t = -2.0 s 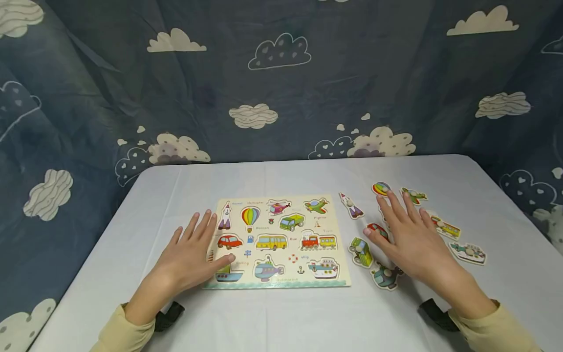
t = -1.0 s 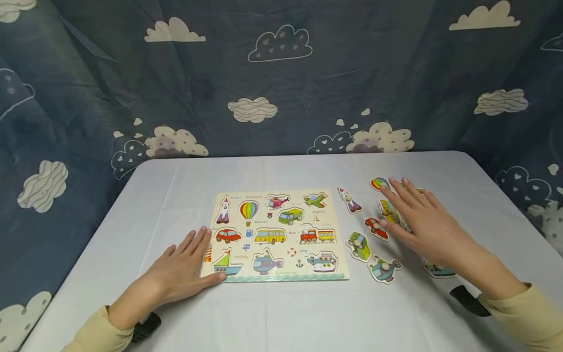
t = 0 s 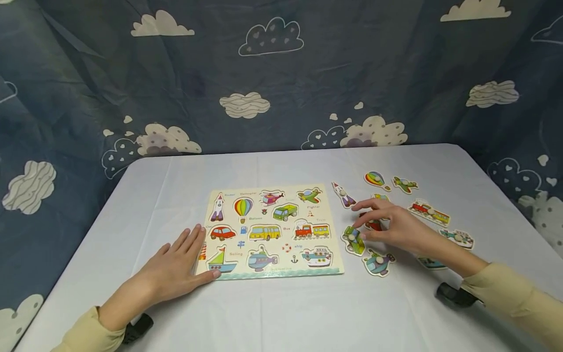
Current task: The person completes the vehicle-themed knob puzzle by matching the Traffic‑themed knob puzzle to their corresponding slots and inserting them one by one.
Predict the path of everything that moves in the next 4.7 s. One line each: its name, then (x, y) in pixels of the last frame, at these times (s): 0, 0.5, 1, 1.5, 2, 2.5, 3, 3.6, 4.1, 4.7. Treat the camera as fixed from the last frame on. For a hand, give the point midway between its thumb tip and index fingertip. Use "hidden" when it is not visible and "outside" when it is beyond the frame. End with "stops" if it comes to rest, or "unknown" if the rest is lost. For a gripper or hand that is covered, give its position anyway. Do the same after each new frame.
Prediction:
green truck puzzle piece: (354, 241) (354, 241) (353, 237) (349, 231) (335, 219) (318, 207) (303, 204) (286, 209) (283, 213) (283, 214)
right hand: (364, 234) (359, 238) (356, 236) (356, 230) (344, 218) (328, 206) (312, 204) (296, 207) (292, 212) (291, 209)

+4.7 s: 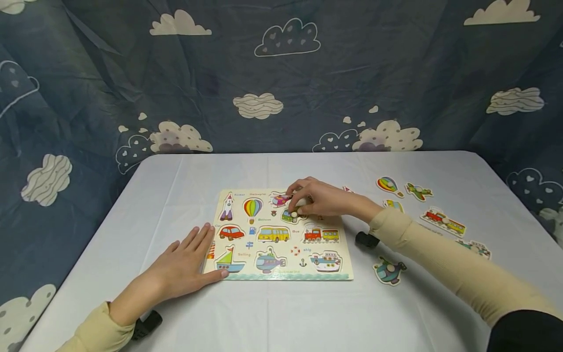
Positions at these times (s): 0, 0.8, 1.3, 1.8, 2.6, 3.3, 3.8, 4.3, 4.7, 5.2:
white and purple rocket puzzle piece: (347, 190) (347, 190) (347, 190) (347, 190) (347, 190) (347, 190) (359, 200) (358, 198) (356, 198) (349, 201)
right hand: (301, 212) (305, 213) (301, 216) (306, 211) (345, 192) (363, 193) (360, 198) (361, 198) (360, 198) (352, 200)

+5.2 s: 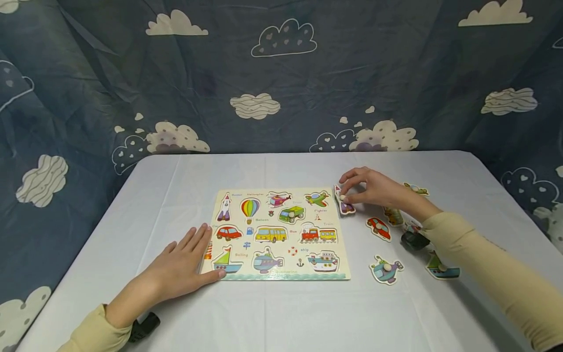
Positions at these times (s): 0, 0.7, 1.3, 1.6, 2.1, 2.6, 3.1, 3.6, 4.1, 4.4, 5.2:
white and purple rocket puzzle piece: (344, 200) (316, 210) (292, 210) (282, 208) (264, 206) (246, 201) (235, 205) (234, 206) (234, 207) (233, 207) (223, 209)
right hand: (349, 199) (323, 207) (300, 207) (290, 205) (273, 203) (256, 198) (246, 199) (248, 203) (248, 204) (246, 204) (234, 205)

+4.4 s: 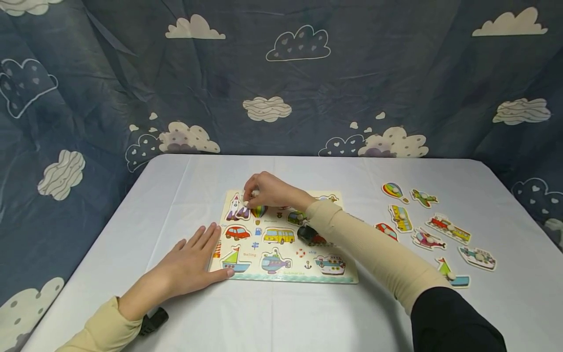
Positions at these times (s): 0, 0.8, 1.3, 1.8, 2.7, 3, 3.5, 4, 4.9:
white and purple rocket puzzle piece: (245, 207) (234, 209) stops
right hand: (255, 205) (244, 205) (242, 206) (247, 199) (280, 187) (293, 187) (319, 187) (344, 183) (372, 180)

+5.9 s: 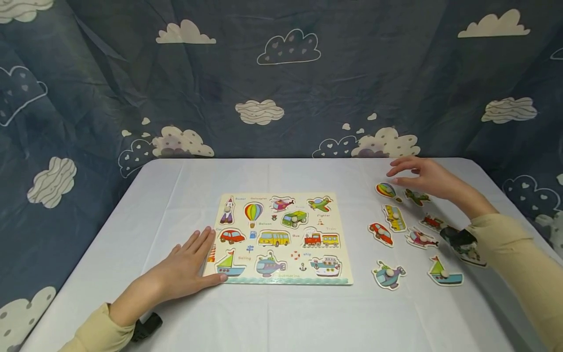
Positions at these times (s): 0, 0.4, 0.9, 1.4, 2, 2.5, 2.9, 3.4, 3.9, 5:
rainbow hot-air balloon puzzle piece: (387, 191) (387, 191) (387, 191) (387, 191) (384, 190) (374, 190) (363, 189) (344, 193) (324, 196) (281, 202)
right hand: (397, 179) (397, 184) (395, 188) (393, 190) (391, 190) (380, 190) (371, 190) (353, 195) (334, 197) (291, 202)

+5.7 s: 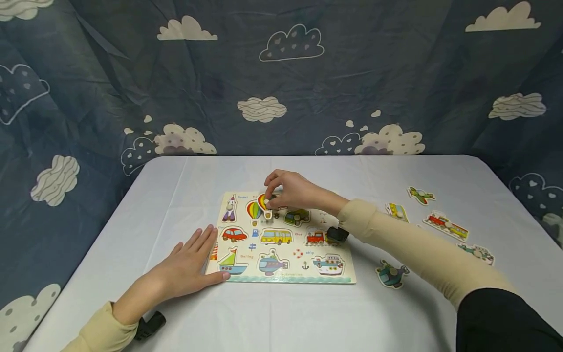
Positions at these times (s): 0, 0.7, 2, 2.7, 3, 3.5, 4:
rainbow hot-air balloon puzzle piece: (266, 204) (255, 210) stops
right hand: (275, 204) (265, 210) (266, 202) (297, 189) (314, 187) (353, 181) (390, 179)

